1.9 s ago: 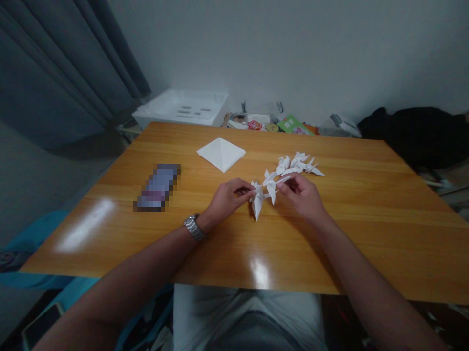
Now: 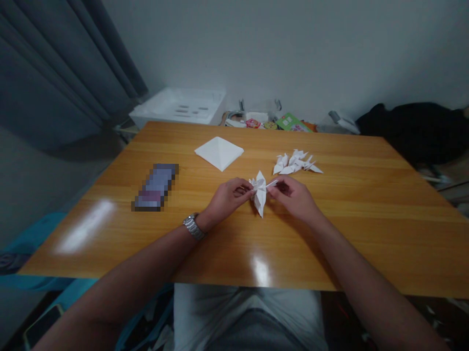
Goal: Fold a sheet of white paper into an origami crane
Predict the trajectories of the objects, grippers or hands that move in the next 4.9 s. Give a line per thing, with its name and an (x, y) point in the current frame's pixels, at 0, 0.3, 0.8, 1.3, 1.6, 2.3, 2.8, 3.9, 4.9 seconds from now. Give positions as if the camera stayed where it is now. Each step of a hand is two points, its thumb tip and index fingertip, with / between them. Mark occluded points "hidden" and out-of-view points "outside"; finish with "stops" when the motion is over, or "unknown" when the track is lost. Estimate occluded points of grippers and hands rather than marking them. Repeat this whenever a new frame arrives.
white paper crane: (260, 202) (260, 202) (256, 202) (253, 197) (250, 195) (249, 195) (255, 198) (250, 190) (256, 188)
white paper crane: (261, 189) (260, 190) (258, 190) (257, 190) (256, 193) (257, 193) (254, 187) (250, 180) (254, 179)
white paper crane: (290, 169) (290, 169) (290, 169) (290, 169) (290, 169) (290, 169) (290, 169) (291, 169) (274, 185)
left hand: (255, 192)/(253, 192) (254, 193)/(252, 191) (254, 189)/(252, 185) (251, 189)/(249, 186) (251, 188)/(248, 186) (252, 189)/(248, 187) (249, 186)/(245, 185) (244, 183)/(241, 180) (245, 185)/(243, 186)
right hand: (268, 189)/(270, 189) (268, 189)/(269, 189) (266, 191)/(264, 190) (266, 192)/(266, 187) (263, 194)/(265, 189) (263, 194)/(263, 190) (267, 189)/(266, 187) (298, 168)/(300, 168) (281, 182)/(280, 183)

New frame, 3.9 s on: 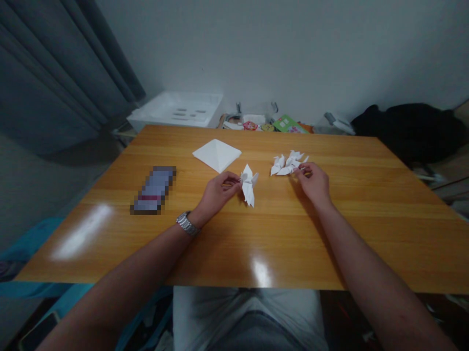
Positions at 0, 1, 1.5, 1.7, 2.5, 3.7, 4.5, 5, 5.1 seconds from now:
white paper crane: (288, 170) (272, 186) (264, 191) stops
white paper crane: (278, 164) (278, 164) (278, 164) (278, 164) (277, 164) (273, 176) (267, 182) stops
left hand: (242, 185)/(239, 182) (243, 187)/(242, 187) (237, 182)/(235, 183) (237, 182)/(235, 183) (229, 176)/(231, 177) stops
right hand: (295, 169)/(297, 169) (279, 183)/(278, 183) (271, 190)/(270, 188) (276, 187)/(273, 183) (281, 164)/(284, 164) (280, 175)/(281, 177) (275, 179)/(276, 182) stops

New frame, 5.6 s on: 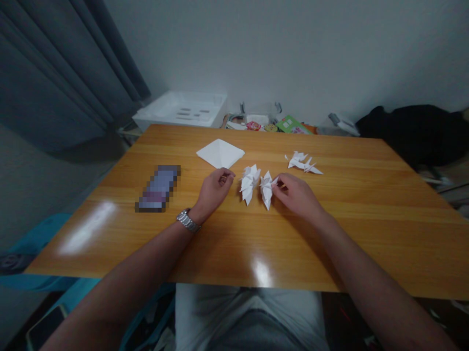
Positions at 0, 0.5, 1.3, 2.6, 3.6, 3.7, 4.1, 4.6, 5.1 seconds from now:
white paper crane: (267, 196) (267, 196) (263, 196) (259, 210) (254, 208) (254, 208) (254, 207) (256, 207) (260, 207)
white paper crane: (267, 186) (266, 186) (265, 187) (258, 203) stops
left hand: (232, 176)/(234, 178) (233, 177)/(234, 178) (232, 177)/(234, 178) (256, 197)/(256, 196) (253, 196)/(251, 196) (253, 197)/(250, 197) (252, 197)/(250, 197) (253, 197)/(251, 195) (254, 198)/(253, 192)
right hand: (274, 186)/(275, 190) (273, 187)/(273, 190) (272, 189)/(271, 188) (262, 200)/(262, 198) (261, 201)/(262, 201) (261, 201)/(261, 202) (283, 181)/(282, 183) (309, 167)/(316, 167) (308, 167)/(311, 167)

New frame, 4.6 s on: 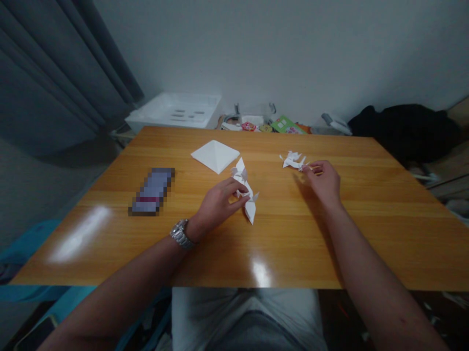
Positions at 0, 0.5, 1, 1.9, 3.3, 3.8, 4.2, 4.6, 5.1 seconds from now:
white paper crane: (303, 167) (303, 167) (301, 169) (272, 180) (255, 193) stops
right hand: (304, 166)/(310, 167) (303, 166)/(305, 167) (311, 167)/(310, 167) (282, 176)/(284, 179) (266, 189)/(265, 188) (263, 192)/(262, 194) stops

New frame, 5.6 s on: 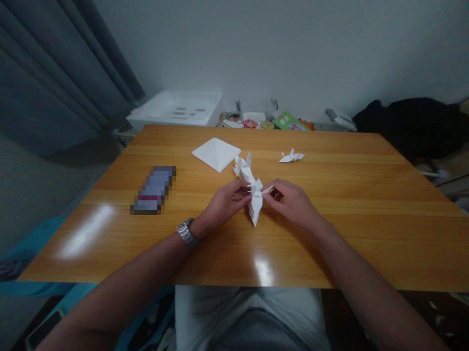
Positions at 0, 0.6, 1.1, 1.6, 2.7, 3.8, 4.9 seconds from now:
white paper crane: (292, 156) (292, 156) (292, 156) (292, 156) (292, 156) (292, 166) (271, 189)
right hand: (265, 195)/(263, 195) (264, 196)/(263, 197) (264, 197)/(261, 198) (263, 198)/(261, 198) (289, 170)/(291, 161) (300, 164)/(303, 162) (279, 184)/(286, 180)

